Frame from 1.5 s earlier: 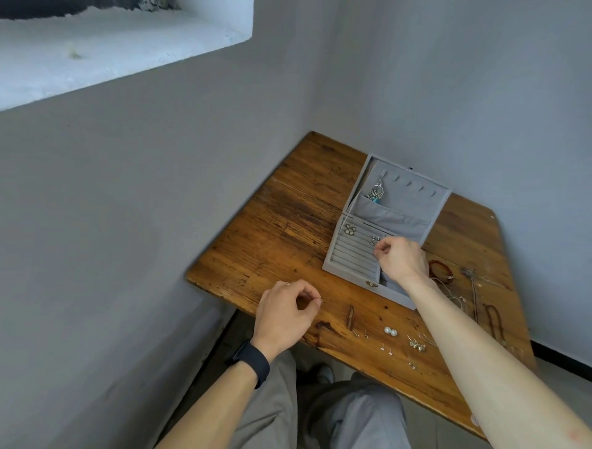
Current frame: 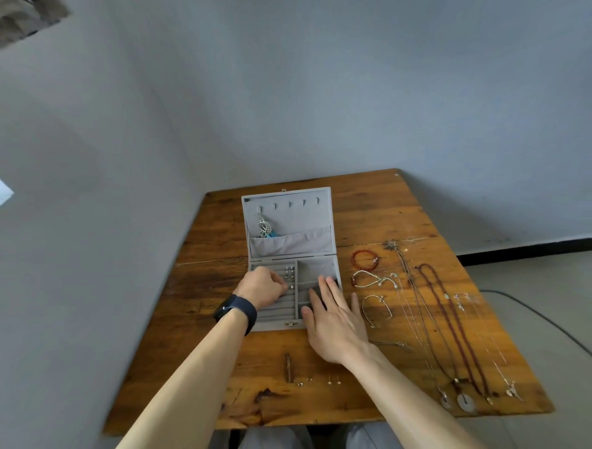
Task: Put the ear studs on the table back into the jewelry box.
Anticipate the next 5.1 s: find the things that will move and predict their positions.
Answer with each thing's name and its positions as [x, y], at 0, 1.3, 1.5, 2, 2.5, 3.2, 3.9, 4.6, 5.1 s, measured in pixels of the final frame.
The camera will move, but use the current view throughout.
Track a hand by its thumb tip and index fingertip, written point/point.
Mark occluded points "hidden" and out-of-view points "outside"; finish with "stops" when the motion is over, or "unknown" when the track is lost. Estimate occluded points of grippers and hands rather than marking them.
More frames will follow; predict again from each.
large pearl ear stud: [334, 358] [334, 358] [334, 356] [362, 358] [343, 348] [283, 287] [271, 291] stops
large pearl ear stud: [329, 358] [329, 358] [329, 358] [332, 356] [280, 351] [210, 345] [213, 343] [235, 313] [267, 290]
left hand: [286, 284]/[285, 286] [273, 339]/[272, 317] [278, 342]/[278, 318] [331, 348]/[330, 338] [238, 343]/[238, 342] [211, 344]/[209, 342] [215, 344]/[213, 341] [230, 317]/[234, 305] [262, 289]/[265, 284]
right hand: [306, 304]/[311, 283] [337, 354]/[336, 336] [330, 356]/[330, 347] [364, 362]/[358, 350] [344, 357]/[341, 345] [286, 289]/[283, 286] [272, 288]/[267, 286] [304, 302]/[307, 288] [310, 306]/[315, 282]

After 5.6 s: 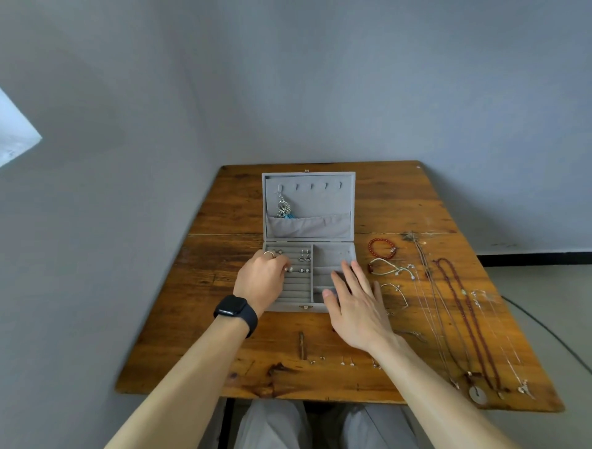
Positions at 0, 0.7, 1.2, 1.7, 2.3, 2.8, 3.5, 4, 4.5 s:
tiny silver ear stud: [323, 358] [323, 358] [323, 358] [320, 356] [315, 290] [305, 289] stops
tiny silver ear stud: [313, 361] [313, 361] [313, 361] [307, 357] [256, 330] [259, 331] [254, 322] [300, 288] [303, 290]
left hand: [279, 264]/[286, 258] [282, 270]/[286, 263] [297, 340]/[300, 328] [305, 358]/[307, 351] [250, 331]/[254, 329] [254, 335]/[255, 333] [250, 325]/[254, 319] [297, 284]/[298, 284] [296, 284]/[299, 283]
right hand: [328, 287]/[333, 268] [328, 288]/[332, 269] [335, 347]/[333, 326] [323, 366]/[323, 356] [319, 290]/[317, 287] [304, 285]/[301, 287] [318, 294]/[321, 271] [316, 310]/[334, 272] [313, 315]/[334, 272]

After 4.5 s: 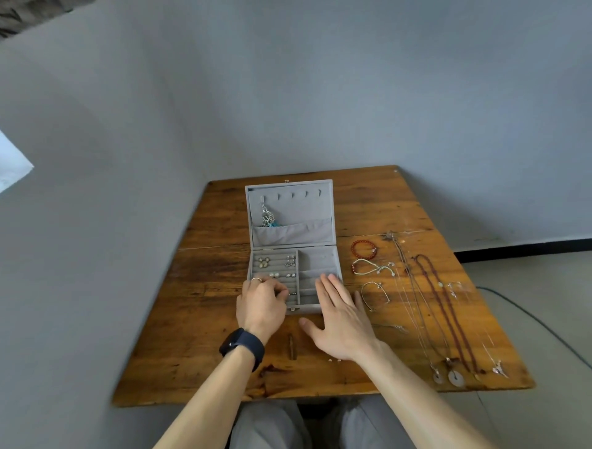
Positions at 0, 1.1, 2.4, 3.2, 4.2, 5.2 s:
small pearl ear stud: [339, 360] [339, 360] [313, 331] [275, 295] stops
small pearl ear stud: [330, 360] [330, 360] hidden [239, 326] [264, 294] [274, 295]
left hand: [283, 288]/[286, 287] [273, 307]/[277, 293] [241, 339]/[245, 340] [240, 338]/[246, 340] [261, 291]/[261, 292] [271, 291]/[270, 292]
right hand: [300, 316]/[318, 274] [319, 291]/[320, 272] [317, 333]/[313, 332] [273, 291]/[273, 289] [303, 310]/[313, 281] [298, 318]/[315, 280]

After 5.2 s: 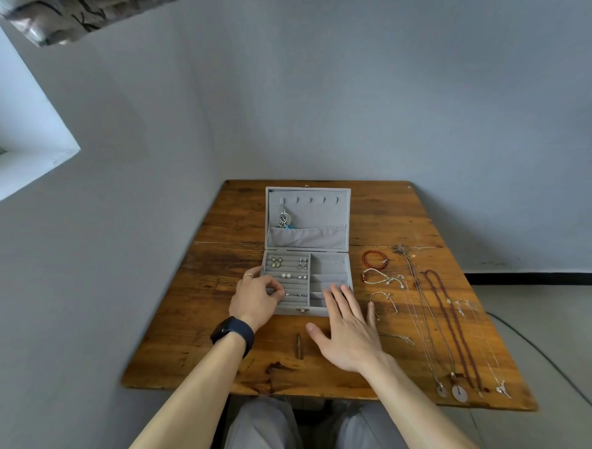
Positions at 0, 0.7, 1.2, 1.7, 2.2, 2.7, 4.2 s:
ornate silver ear stud: hidden hidden [375, 346] [375, 346] [379, 345] [361, 331] [272, 282]
ornate silver ear stud: hidden hidden [365, 346] [365, 346] [361, 340] [255, 317] [222, 321]
left hand: [283, 291]/[282, 291] [263, 298]/[281, 287] [294, 337]/[292, 312] [362, 357]/[357, 339] [356, 336]/[356, 331] [251, 320]/[256, 311] [222, 324]/[222, 317]
right hand: [309, 319]/[327, 284] [308, 328]/[326, 285] [392, 344]/[386, 317] [383, 373]/[382, 359] [379, 361]/[382, 342] [365, 334]/[362, 328] [273, 278]/[269, 280]

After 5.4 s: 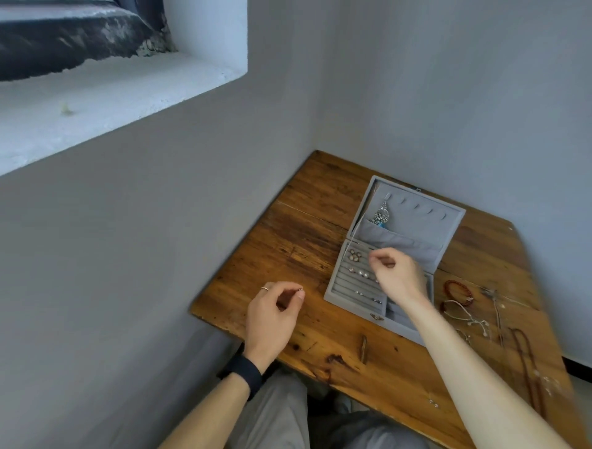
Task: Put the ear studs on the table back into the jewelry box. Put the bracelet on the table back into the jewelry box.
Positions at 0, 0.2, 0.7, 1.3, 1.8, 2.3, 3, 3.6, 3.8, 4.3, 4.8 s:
ornate silver ear stud: [302, 290] [324, 271] [344, 266] stops
red bracelet: [458, 293] [458, 293] [458, 293] [458, 293] [458, 293] [458, 293] [460, 293] [414, 278] [411, 284] [404, 280] [404, 280]
white cord charm bracelet: [462, 315] [462, 315] [462, 315] [462, 315] [462, 315] [462, 315] [564, 358] [564, 392] [552, 386] [464, 310] [408, 278]
left hand: [301, 292]/[303, 287] [322, 274]/[325, 270] [347, 263]/[347, 262] [360, 268]/[353, 262] [357, 270]/[354, 258] [403, 275]/[406, 254] [465, 290]/[459, 286] [419, 264]/[415, 265] [406, 270]/[399, 277] [380, 279]/[385, 257] [345, 288]/[335, 258]
right hand: [370, 257]/[366, 255] [402, 299]/[404, 290] [413, 319]/[403, 306] [412, 320]/[403, 306] [412, 320]/[404, 304] [455, 323]/[460, 308] [584, 353]/[572, 350] [584, 386]/[574, 380] [572, 380]/[561, 375] [487, 298]/[479, 299] [421, 270]/[416, 274]

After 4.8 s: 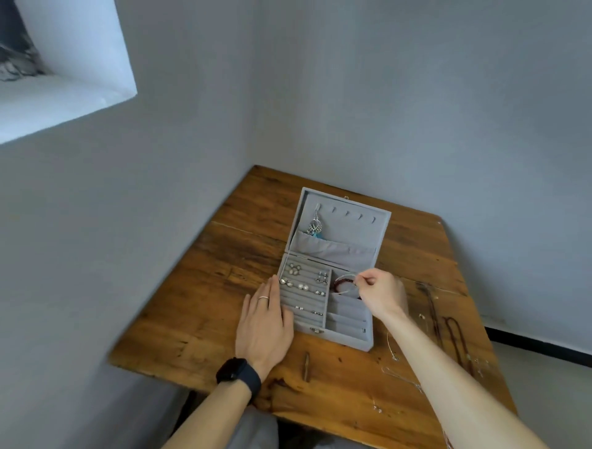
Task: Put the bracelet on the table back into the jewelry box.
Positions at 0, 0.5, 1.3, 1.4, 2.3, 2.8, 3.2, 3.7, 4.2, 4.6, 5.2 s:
thin silver bangle: [392, 346] [392, 346] [397, 340] [394, 338] [336, 305] [338, 299] [343, 305] [344, 309] [346, 308] [347, 307] [353, 320]
right hand: [358, 275]/[355, 279] [383, 291]/[378, 285] [394, 348]/[398, 345] [398, 343]/[400, 340] [348, 290]/[345, 295] [350, 295]/[346, 299] [359, 308]/[361, 308] [355, 306]/[350, 299] [363, 299]/[356, 293] [363, 301]/[356, 293] [406, 380]/[405, 363]

